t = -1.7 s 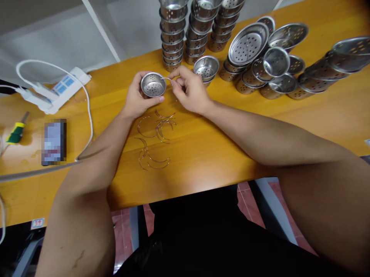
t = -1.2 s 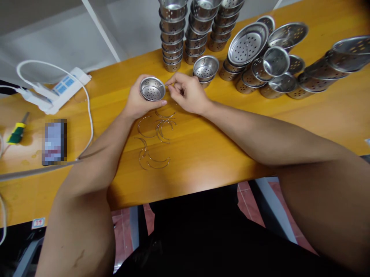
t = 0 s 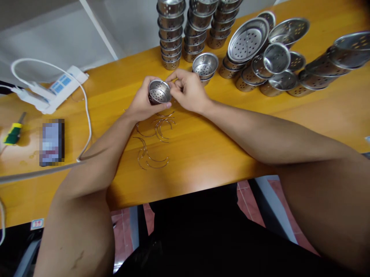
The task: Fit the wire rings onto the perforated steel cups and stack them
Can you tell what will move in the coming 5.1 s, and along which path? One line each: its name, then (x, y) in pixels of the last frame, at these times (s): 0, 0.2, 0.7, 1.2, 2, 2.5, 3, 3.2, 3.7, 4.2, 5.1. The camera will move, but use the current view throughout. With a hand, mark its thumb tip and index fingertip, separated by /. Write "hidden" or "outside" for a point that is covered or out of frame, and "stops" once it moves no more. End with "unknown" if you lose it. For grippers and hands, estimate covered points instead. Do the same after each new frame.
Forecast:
perforated steel cup: (160, 92) (161, 92) (158, 93) (156, 95) (156, 96) (156, 96) (155, 95) (156, 95) (156, 95) (155, 93) (152, 87)
curved wire ring: (170, 83) (169, 83) (162, 88) (159, 93) (160, 92) (160, 92) (160, 92) (160, 91) (159, 92) (158, 95) (155, 89)
left hand: (173, 108)/(160, 84) (174, 110)/(161, 85) (170, 106)/(160, 89) (166, 113)/(159, 95) (170, 112)/(159, 95) (168, 112)/(159, 95) (168, 112)/(158, 95) (168, 112)/(158, 95) (169, 112)/(159, 95) (171, 108)/(159, 90) (171, 98)/(158, 79)
right hand: (161, 88)/(168, 87) (160, 88)/(165, 85) (154, 88)/(163, 90) (157, 102)/(166, 96) (152, 102)/(167, 97) (149, 102)/(165, 97) (149, 100)/(165, 97) (149, 98)/(165, 98) (149, 102)/(167, 97) (151, 99)/(164, 98) (159, 94)/(159, 90)

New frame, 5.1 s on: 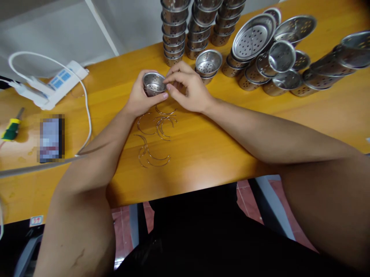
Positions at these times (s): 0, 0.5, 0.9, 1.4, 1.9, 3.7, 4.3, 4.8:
perforated steel cup: (154, 84) (156, 85) (171, 72) (209, 55) hidden (233, 38) stops
stack of perforated steel cups: (174, 41) (174, 41) (174, 41) (174, 41) (174, 41) (174, 41) (153, 50) (130, 63)
perforated steel cup: (175, 9) (175, 9) (175, 9) (175, 9) (175, 9) (175, 9) (148, 21) (124, 38)
perforated steel cup: (175, 2) (175, 2) (175, 2) (175, 2) (175, 2) outside (141, 6) (116, 25)
left hand: (173, 95)/(160, 75) (175, 99)/(160, 76) (170, 109)/(161, 71) (165, 99)/(161, 76) (164, 99)/(162, 79) (160, 90)/(159, 78) (159, 81)/(143, 57) (145, 74)/(133, 59)
right hand: (161, 90)/(161, 86) (159, 99)/(158, 93) (168, 90)/(161, 56) (198, 72)/(196, 44) (184, 82)/(175, 61) outside (147, 41)/(142, 9) (145, 77)/(139, 44)

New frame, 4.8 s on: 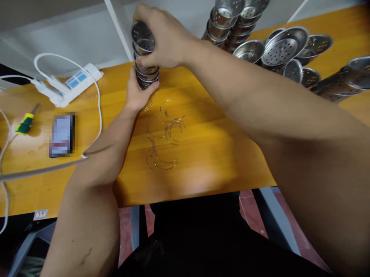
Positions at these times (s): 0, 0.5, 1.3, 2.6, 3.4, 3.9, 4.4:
stack of perforated steel cups: (147, 69) (141, 68) (138, 63) stops
perforated steel cup: (144, 46) (176, 44) (174, 92) (160, 79) (160, 79) (160, 78) hidden
perforated steel cup: (143, 36) (187, 29) (185, 89) (197, 86) stops
curved wire ring: hidden hidden hidden hidden (172, 127) (171, 127) (184, 69)
left hand: (158, 80)/(147, 65) (151, 78)/(142, 72) (179, 109)/(177, 78) (171, 90)/(157, 65) stops
right hand: (160, 83)/(157, 53) (174, 55)/(173, 16) (170, 98)/(174, 84) (178, 106)/(173, 93) (171, 125)/(173, 128) (170, 125)/(172, 128) (186, 77)/(195, 76)

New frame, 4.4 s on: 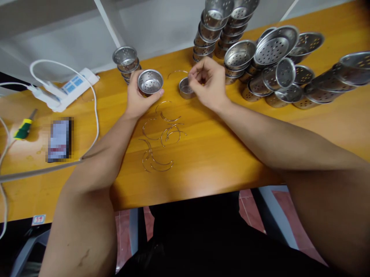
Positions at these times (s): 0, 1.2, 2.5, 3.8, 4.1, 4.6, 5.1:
perforated steel cup: hidden (172, 101) (166, 92) (167, 96) stops
curved wire ring: (178, 72) (179, 85) (178, 83) (173, 91) (173, 96) (170, 99) (170, 99)
right hand: (180, 79)/(189, 77) (173, 88)/(174, 90) (170, 85)/(173, 86) (164, 88)/(173, 91) (165, 98)/(180, 95) (161, 105)/(179, 98) (162, 102)/(178, 99)

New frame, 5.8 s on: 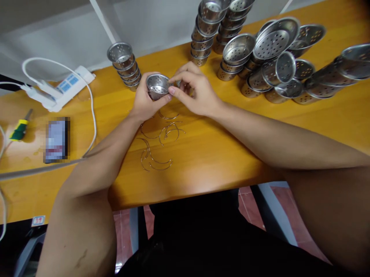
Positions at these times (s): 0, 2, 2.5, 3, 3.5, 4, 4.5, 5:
perforated steel cup: (158, 85) hidden (215, 86) stops
perforated steel cup: hidden (182, 85) (162, 83) (151, 81) (153, 82) (150, 82) (156, 84) (166, 92)
curved wire ring: hidden hidden hidden (167, 119) (165, 117) (164, 111) (172, 83) (177, 78)
left hand: (173, 97)/(160, 78) (188, 191)/(189, 159) (175, 96)/(162, 72) (163, 86)/(148, 70) (165, 89)/(147, 69) (160, 86)/(144, 70) (167, 95)/(155, 73) (166, 118)/(164, 81)
right hand: (165, 93)/(165, 84) (190, 91)/(187, 92) (168, 97)/(159, 92) (172, 123)/(168, 121) (173, 119)/(170, 121) (171, 111)/(168, 114) (165, 83)/(168, 87) (171, 83)/(170, 84)

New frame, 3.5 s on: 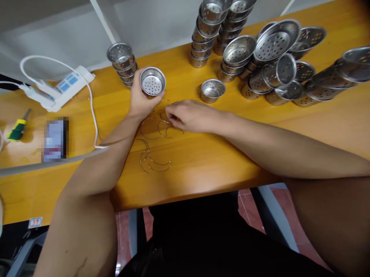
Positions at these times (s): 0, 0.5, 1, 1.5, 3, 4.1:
perforated steel cup: (153, 82) (150, 83) (156, 84) (166, 93) (172, 99) (168, 94)
curved wire ring: (165, 118) (164, 112) (172, 84) (177, 79) (173, 90) (171, 96)
left hand: (165, 90)/(147, 70) (160, 87)/(144, 71) (167, 96)/(155, 74) (166, 119)/(164, 82) (183, 120)/(173, 88) (185, 102)/(175, 88)
right hand: (173, 120)/(169, 122) (171, 112)/(168, 115) (165, 84)/(168, 88) (172, 84)/(170, 85) (165, 83)/(168, 87) (165, 101)/(179, 94)

